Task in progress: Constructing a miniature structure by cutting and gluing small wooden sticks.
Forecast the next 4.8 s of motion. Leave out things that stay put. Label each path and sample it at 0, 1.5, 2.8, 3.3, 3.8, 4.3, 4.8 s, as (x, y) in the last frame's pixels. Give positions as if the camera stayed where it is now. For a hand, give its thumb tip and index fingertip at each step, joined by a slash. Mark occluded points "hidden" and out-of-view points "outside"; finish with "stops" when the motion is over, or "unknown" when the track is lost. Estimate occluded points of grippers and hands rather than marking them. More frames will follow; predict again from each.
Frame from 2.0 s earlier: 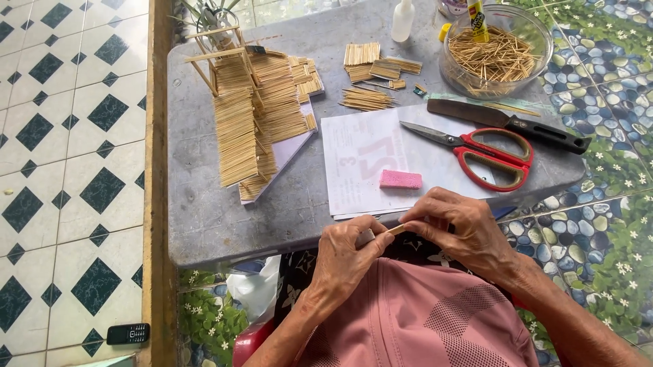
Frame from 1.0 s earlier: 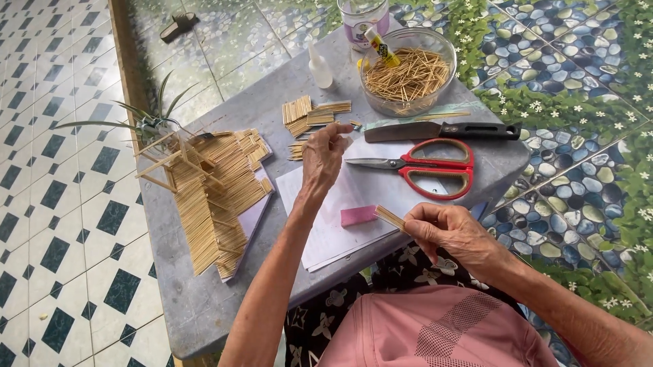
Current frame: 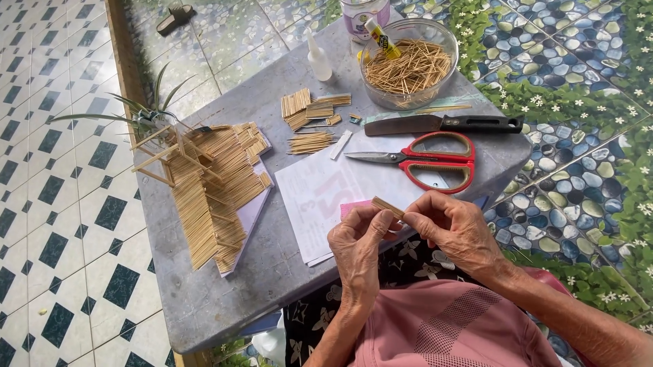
narrow strip of glued wooden sticks: (389, 208) (317, 216) (310, 235) (309, 236) (302, 238) (290, 242) (293, 244)
left hand: (389, 212)/(390, 215) (320, 218)/(326, 226) (315, 239)/(317, 243) (315, 238)/(317, 244) (310, 238)/(315, 242) (291, 238)/(296, 244) (292, 238)/(296, 245)
right hand: (407, 216)/(411, 223) (328, 229)/(335, 231) (319, 243)/(324, 246) (318, 247)/(324, 250) (311, 246)/(317, 249) (284, 198)/(287, 196) (263, 197)/(252, 176)

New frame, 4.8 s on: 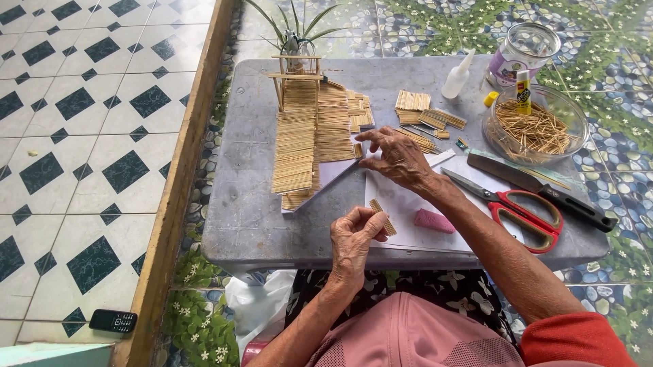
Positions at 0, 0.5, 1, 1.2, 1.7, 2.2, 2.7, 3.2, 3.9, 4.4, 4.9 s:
narrow strip of glued wooden sticks: (383, 217) (383, 218) (382, 217) (381, 214) (378, 208) (387, 221) (391, 221) (388, 209) (386, 124) (369, 120) (363, 127)
small tile of short glued sticks: (358, 151) (360, 152) (387, 145) stops
left hand: (387, 212)/(384, 220) (389, 213)/(386, 221) (387, 212)/(384, 221) (387, 210)/(384, 218) (387, 208)/(387, 212) (384, 207)/(384, 207) (389, 212)/(388, 214) (380, 207)/(366, 197) (219, 93)/(222, 93) (225, 90)/(226, 87) (231, 88)/(233, 86)
right hand: (358, 164)/(357, 140) (357, 161)/(359, 143) (392, 154)/(391, 147) (390, 198)/(391, 197) (383, 222)/(384, 223) (389, 226)/(391, 230) (392, 224)/(397, 232) (392, 214)/(396, 223) (389, 128)/(392, 136) (375, 121)/(380, 129) (369, 127)/(370, 131)

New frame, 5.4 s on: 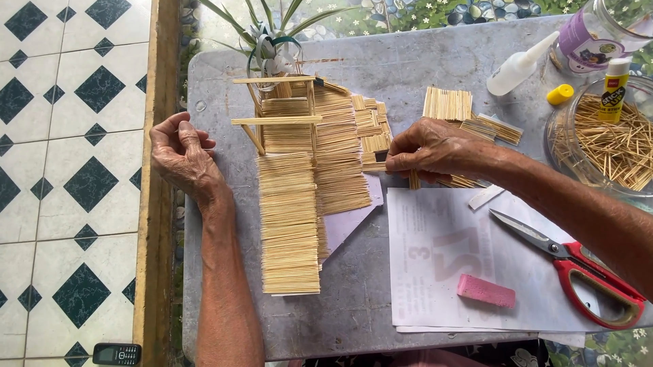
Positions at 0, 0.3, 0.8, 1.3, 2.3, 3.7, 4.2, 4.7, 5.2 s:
narrow strip of glued wooden sticks: (377, 167) (378, 166) (376, 168) (377, 169) (383, 189) (157, 138) (262, 147) (380, 157) (389, 181)
left hand: (183, 121)/(185, 116) (184, 122)/(186, 117) (185, 122)/(188, 117) (184, 123)/(187, 118) (186, 128)/(190, 124) (157, 138)/(164, 129) (140, 145)/(153, 139) (135, 134)/(153, 108) (143, 128)/(165, 106)
right hand: (388, 168)/(389, 172) (387, 167)/(391, 174) (390, 169)/(392, 176) (388, 174)/(392, 181) (382, 196)/(382, 194) (162, 151)/(172, 153) (156, 160)/(170, 165) (377, 163)/(378, 171) (385, 182)/(389, 182)

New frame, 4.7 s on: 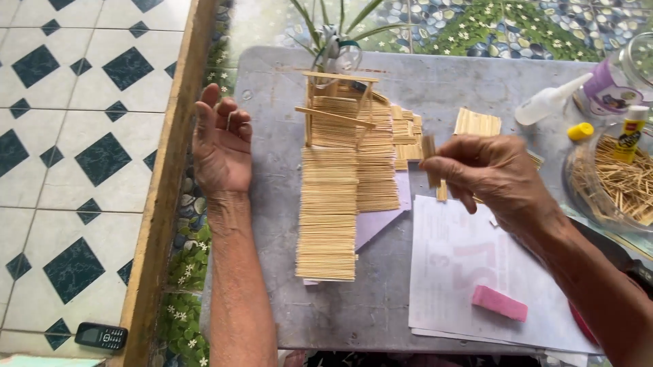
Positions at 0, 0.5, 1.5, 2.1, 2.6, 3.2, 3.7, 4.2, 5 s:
narrow strip of glued wooden sticks: (431, 160) (422, 188) (424, 186) (458, 252) (484, 308) (494, 305) (482, 289) (503, 322) (521, 317)
red-handled scissors: (582, 321) (582, 321) (582, 321) (582, 321) (582, 321) (582, 321) (586, 288) (600, 346) outside
left hand: (200, 109)/(215, 89) (205, 105)/(223, 90) (212, 105)/(225, 92) (189, 137)/(206, 144) (505, 327)/(500, 304) (482, 307)/(473, 313) (477, 305)/(472, 311) (500, 342)/(487, 345) (513, 333)/(507, 337)
right hand: (428, 165)/(426, 174) (419, 189)/(421, 190) (423, 191)/(422, 192) (461, 261)/(464, 268) (488, 314)/(498, 327) (523, 305)/(509, 282) (599, 315)/(608, 283) outside/(604, 362) outside

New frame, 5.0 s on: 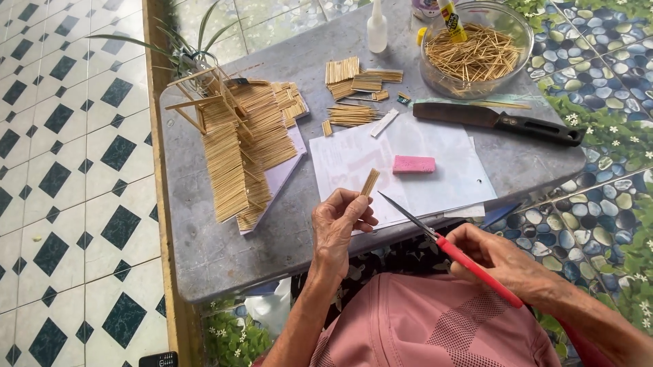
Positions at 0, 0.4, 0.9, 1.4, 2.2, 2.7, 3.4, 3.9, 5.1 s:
narrow strip of glued wooden sticks: (369, 185) (375, 196) (375, 203) (374, 203) (380, 204) stops
red-handled scissors: (447, 245) (425, 246) (409, 239) (402, 233) stops
left hand: (365, 197)/(370, 204) (372, 207)/(371, 218) (373, 215)/(372, 223) stops
right hand: (450, 267)/(447, 256) (435, 275)/(428, 265) (412, 271)/(409, 252) (394, 245)/(398, 255) (397, 246)/(391, 263) (397, 252)/(391, 263) (400, 238)/(390, 263) (394, 239)/(390, 262) (387, 239)/(392, 261)

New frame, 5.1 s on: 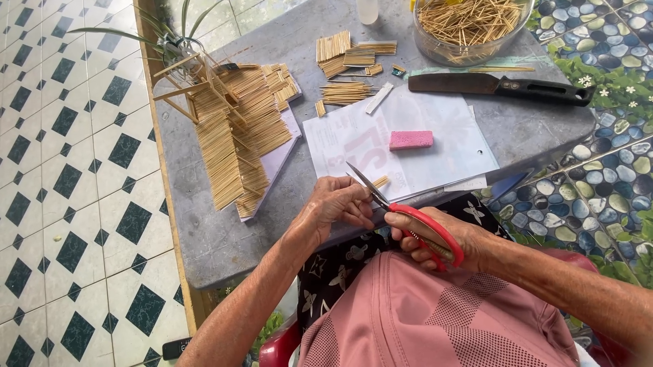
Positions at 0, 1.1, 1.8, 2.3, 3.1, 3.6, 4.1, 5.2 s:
narrow strip of glued wooden sticks: (377, 185) (378, 184) (378, 183) (379, 183) hidden hidden (371, 208) (346, 203)
red-handled scissors: (398, 211) (399, 210) (399, 209) (400, 209) (401, 208) (479, 133) (459, 125) (459, 125)
left hand: (369, 195)/(370, 200) (371, 195)/(371, 200) (371, 195)/(371, 201) (372, 193)/(370, 201) (373, 194)/(371, 200) (372, 189)/(374, 195) (376, 215)/(383, 220) (348, 208)/(357, 209)
right hand: (386, 216)/(392, 238) (386, 216)/(392, 238) (390, 211)/(394, 235) (389, 201)/(388, 240) (386, 203)/(396, 236) (481, 155)/(480, 135) (460, 149)/(460, 125) (393, 96)/(395, 91)

